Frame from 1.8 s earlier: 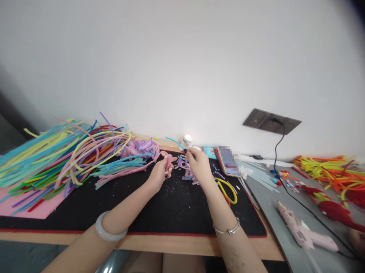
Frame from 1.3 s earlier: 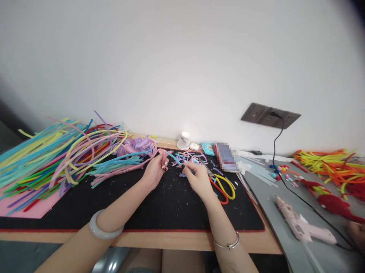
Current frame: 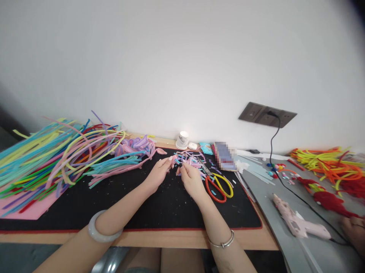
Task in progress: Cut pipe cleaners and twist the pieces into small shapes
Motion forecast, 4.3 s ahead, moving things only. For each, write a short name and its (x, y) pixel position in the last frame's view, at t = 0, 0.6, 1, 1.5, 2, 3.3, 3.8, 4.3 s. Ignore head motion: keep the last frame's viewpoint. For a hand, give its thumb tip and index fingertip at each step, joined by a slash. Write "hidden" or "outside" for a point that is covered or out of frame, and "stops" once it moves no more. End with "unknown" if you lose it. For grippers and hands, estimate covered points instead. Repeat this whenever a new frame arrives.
light blue pipe cleaner: (179, 164) (180, 169) (177, 163) (174, 159) (180, 160) (186, 169) (189, 168) (192, 163)
pink pipe cleaner bundle: (175, 164) (176, 165) (175, 167) (172, 161) (179, 168) (182, 175) hidden hidden
left hand: (174, 157)/(178, 164) (175, 158)/(180, 157) (177, 160)/(182, 158) (174, 158)/(177, 159) (182, 169)/(183, 176) (182, 177)/(183, 182) (185, 176)/(184, 177) (181, 170)/(183, 171)
right hand: (182, 167)/(178, 175) (179, 166)/(177, 174) (179, 167)/(175, 173) (183, 165)/(179, 162) (191, 162)/(187, 160) (186, 167)/(183, 166) (190, 162)/(193, 166) (189, 162)/(191, 165)

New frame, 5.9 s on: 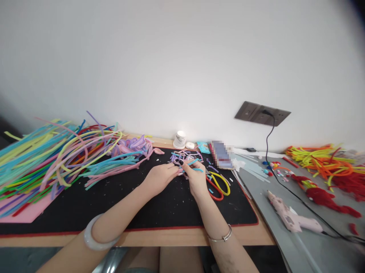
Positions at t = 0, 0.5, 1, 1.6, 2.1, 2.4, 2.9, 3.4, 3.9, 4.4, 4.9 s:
light blue pipe cleaner: (189, 166) (190, 167) (189, 168) (189, 167) (185, 163) (187, 165) (187, 167) (190, 164) (188, 164) (183, 161) (182, 164)
left hand: (180, 172)/(178, 175) (181, 174)/(179, 176) (180, 173)/(178, 172) (179, 173)/(180, 172) (179, 168)/(182, 171) (179, 169)/(182, 174) (179, 171)/(180, 179) (179, 168)/(179, 177) (179, 169)/(177, 178) (176, 164)/(175, 174) (177, 171)/(172, 180)
right hand: (184, 162)/(183, 166) (185, 161)/(185, 165) (186, 161)/(187, 166) (188, 160)/(189, 166) (193, 160)/(193, 158) (195, 158)/(197, 162) (190, 164)/(191, 164) (186, 165)/(186, 167) (181, 166)/(179, 173) (182, 164)/(182, 170) (180, 167)/(179, 168)

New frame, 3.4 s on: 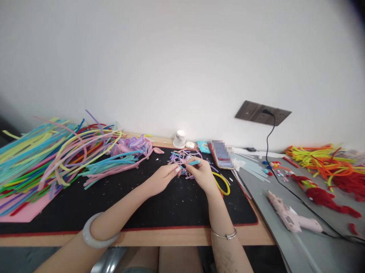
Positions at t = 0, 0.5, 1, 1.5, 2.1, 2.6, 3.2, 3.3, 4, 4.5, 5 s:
light blue pipe cleaner: (190, 164) (188, 163) (182, 160) (182, 163) (180, 163) (184, 161) (180, 163) (179, 163) (170, 159) stops
pink pipe cleaner bundle: (179, 170) (179, 171) (176, 166) hidden hidden hidden (175, 170) (175, 170) (175, 171) (173, 174) (177, 166)
left hand: (178, 168)/(178, 177) (179, 168)/(177, 177) (176, 164)/(174, 174) (176, 171)/(171, 179) (176, 171)/(174, 180) (176, 172)/(175, 178) (177, 171)/(176, 173) (178, 171)/(175, 175) (173, 160)/(170, 163) stops
right hand: (185, 165)/(185, 167) (180, 165)/(178, 172) (182, 163)/(181, 169) (180, 167)/(178, 168) (180, 169)/(182, 175) (183, 168)/(184, 175) (182, 167)/(180, 167) (182, 166)/(180, 165) (180, 168)/(178, 174) (176, 171)/(173, 173) (183, 165)/(183, 161)

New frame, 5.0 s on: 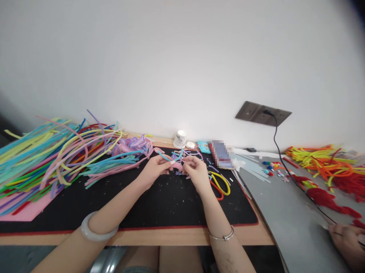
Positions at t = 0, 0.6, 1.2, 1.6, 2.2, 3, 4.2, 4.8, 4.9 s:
pink pipe cleaner bundle: (177, 166) (180, 167) (178, 170) (177, 170) (180, 173) (179, 167) (183, 173) (180, 163) (181, 164)
left hand: (175, 162)/(173, 162) (166, 153)/(168, 157) (176, 170)/(175, 172) (176, 170)/(175, 173) (177, 172)/(176, 174) (178, 170)/(176, 174) (179, 176)/(175, 181) (178, 171)/(174, 176) (177, 171)/(174, 176)
right hand: (184, 165)/(183, 161) (186, 166)/(183, 166) (182, 168)/(182, 171) (183, 167)/(182, 172) (184, 166)/(184, 171) (185, 168)/(185, 172) (188, 165)/(190, 169) (186, 164)/(189, 169) (189, 162)/(192, 167)

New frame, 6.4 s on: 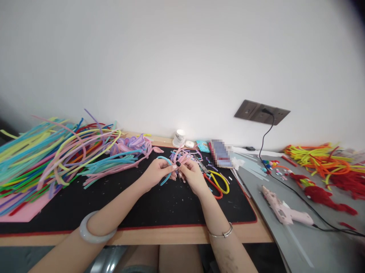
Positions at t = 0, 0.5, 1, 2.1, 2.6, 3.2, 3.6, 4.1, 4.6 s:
pink pipe cleaner bundle: (178, 159) (181, 161) (179, 158) (179, 157) (178, 159) (190, 178) (184, 171) (184, 162) (186, 165)
left hand: (178, 166)/(176, 172) (180, 172)/(175, 178) (179, 169)/(176, 173) (179, 164)/(176, 170) (177, 164)/(175, 170) (182, 174)/(180, 178) (177, 164)/(175, 168) (176, 163)/(175, 166) (181, 172)/(179, 176)
right hand: (179, 163)/(178, 168) (177, 165)/(181, 174) (179, 162)/(182, 174) (185, 161)/(185, 173) (183, 161)/(187, 167) (184, 164)/(183, 166) (187, 161)/(186, 165) (177, 167)/(177, 168) (180, 165)/(180, 175)

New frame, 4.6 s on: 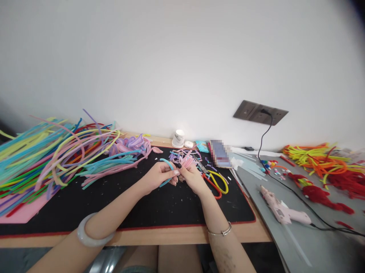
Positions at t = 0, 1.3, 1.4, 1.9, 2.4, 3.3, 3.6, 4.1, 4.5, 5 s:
right hand: (179, 165)/(179, 175) (178, 162)/(180, 172) (179, 162)/(180, 172) (185, 159)/(185, 167) (177, 164)/(179, 172) (179, 167)/(180, 176) (179, 167)/(179, 177) (180, 165)/(181, 174) (181, 165)/(185, 174) (181, 164)/(181, 172)

